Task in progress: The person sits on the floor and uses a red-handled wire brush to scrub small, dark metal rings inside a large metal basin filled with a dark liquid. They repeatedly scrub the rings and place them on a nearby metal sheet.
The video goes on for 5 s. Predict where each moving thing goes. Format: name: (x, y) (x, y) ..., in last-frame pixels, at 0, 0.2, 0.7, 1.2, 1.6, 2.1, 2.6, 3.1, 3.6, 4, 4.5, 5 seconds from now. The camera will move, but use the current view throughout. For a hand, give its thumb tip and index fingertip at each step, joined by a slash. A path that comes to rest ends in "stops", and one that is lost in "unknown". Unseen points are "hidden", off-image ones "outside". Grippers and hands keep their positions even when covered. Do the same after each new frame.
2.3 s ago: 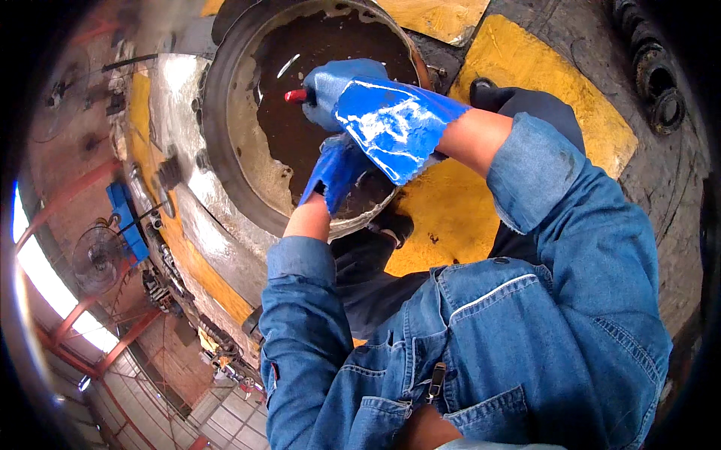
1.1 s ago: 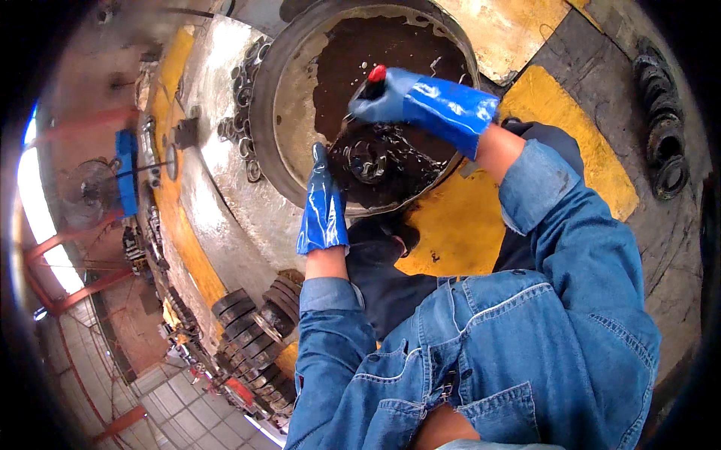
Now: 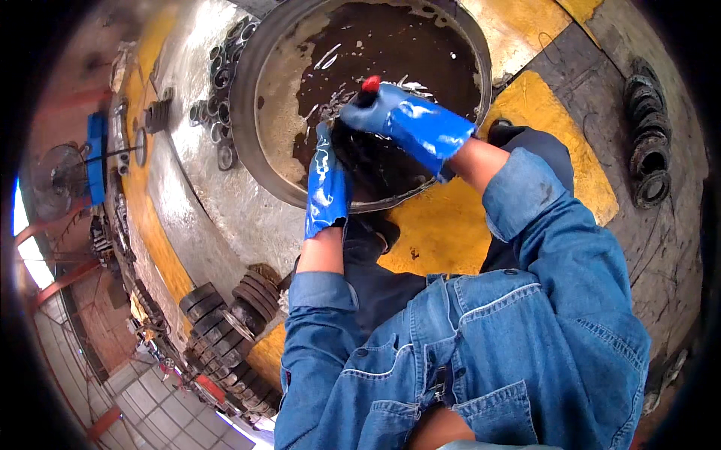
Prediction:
red-tipped cleaning brush: (363, 101) (371, 147) (357, 108) (388, 129) (363, 77) (384, 100) (394, 96) (357, 119) (398, 90) (367, 123) (376, 126) (386, 113)
dark metal flanged ring: (355, 146) (348, 151) (348, 153) (343, 146) (339, 143) (324, 147) (330, 142) (341, 154) (347, 139) (356, 143) (358, 153) (361, 132)
left hand: (328, 133)/(346, 136) (317, 130)/(348, 123) (312, 130)/(341, 119) (306, 137)/(324, 123) (281, 135)/(301, 122) (296, 161)/(288, 149) (280, 147)/(303, 132) (308, 144)/(319, 131) (320, 142)/(314, 124) (322, 134)/(339, 133) (329, 137)/(348, 147) (356, 138)/(354, 136)
right hand: (344, 114)/(357, 116) (363, 157)/(372, 154) (351, 105)/(351, 121) (384, 142)/(395, 140) (353, 80)/(349, 88) (367, 114)/(379, 117) (376, 106)/(388, 109) (341, 138)/(344, 132) (378, 101)/(390, 98) (365, 134)/(370, 126) (366, 147)/(371, 149) (373, 132)/(366, 137)

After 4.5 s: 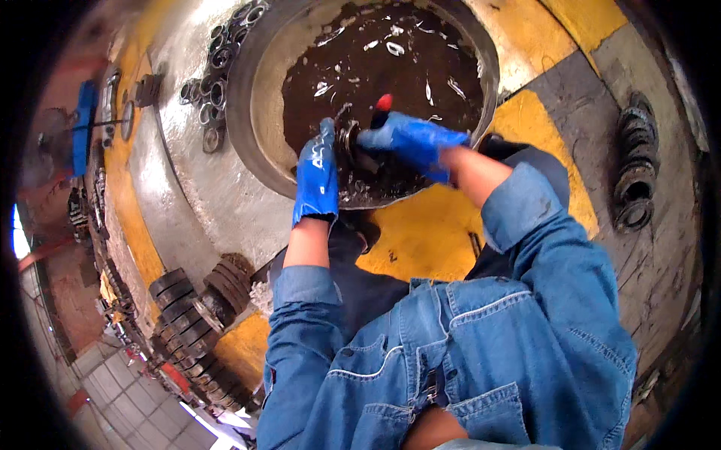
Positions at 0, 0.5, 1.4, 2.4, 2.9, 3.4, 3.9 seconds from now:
red-tipped cleaning brush: (376, 121) (389, 110) (397, 96) (375, 125) (386, 106) (368, 119) (405, 92)
dark metal flanged ring: (354, 146) (358, 126) (353, 128) (348, 140) (355, 135) (359, 145) (357, 131)
left hand: (328, 125)/(344, 140) (353, 131)/(350, 129) (341, 124)/(343, 125) (355, 143)/(353, 147) (326, 118)/(342, 127) (334, 122)/(343, 133) (335, 124)/(340, 118)
right hand: (363, 141)/(368, 144) (373, 127)/(365, 132) (380, 114)/(366, 118) (371, 152)/(378, 149) (386, 112)/(391, 104) (366, 130)/(369, 123) (388, 103)/(395, 104)

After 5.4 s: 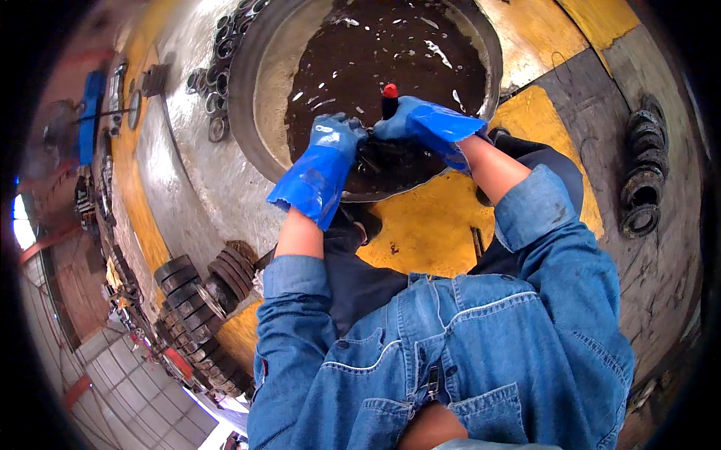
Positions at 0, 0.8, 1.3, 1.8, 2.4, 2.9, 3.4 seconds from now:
red-tipped cleaning brush: (389, 108) (370, 100) (387, 127) (373, 76) (374, 107) (388, 69) (365, 98)
dark metal flanged ring: (367, 150) (348, 153) (353, 163) (348, 136) (330, 118) (339, 124) (331, 122)
left hand: (347, 152)/(358, 132) (321, 116)/(341, 128) (324, 129)/(342, 136) (305, 115)/(324, 119) (308, 124)/(300, 112) (296, 110)/(314, 103) (295, 102)/(320, 114)
right hand: (378, 132)/(391, 130) (359, 102)/(355, 114) (382, 142)/(393, 137) (369, 75)/(362, 90) (359, 108)/(356, 120) (376, 69)/(378, 78) (358, 108)/(355, 99)

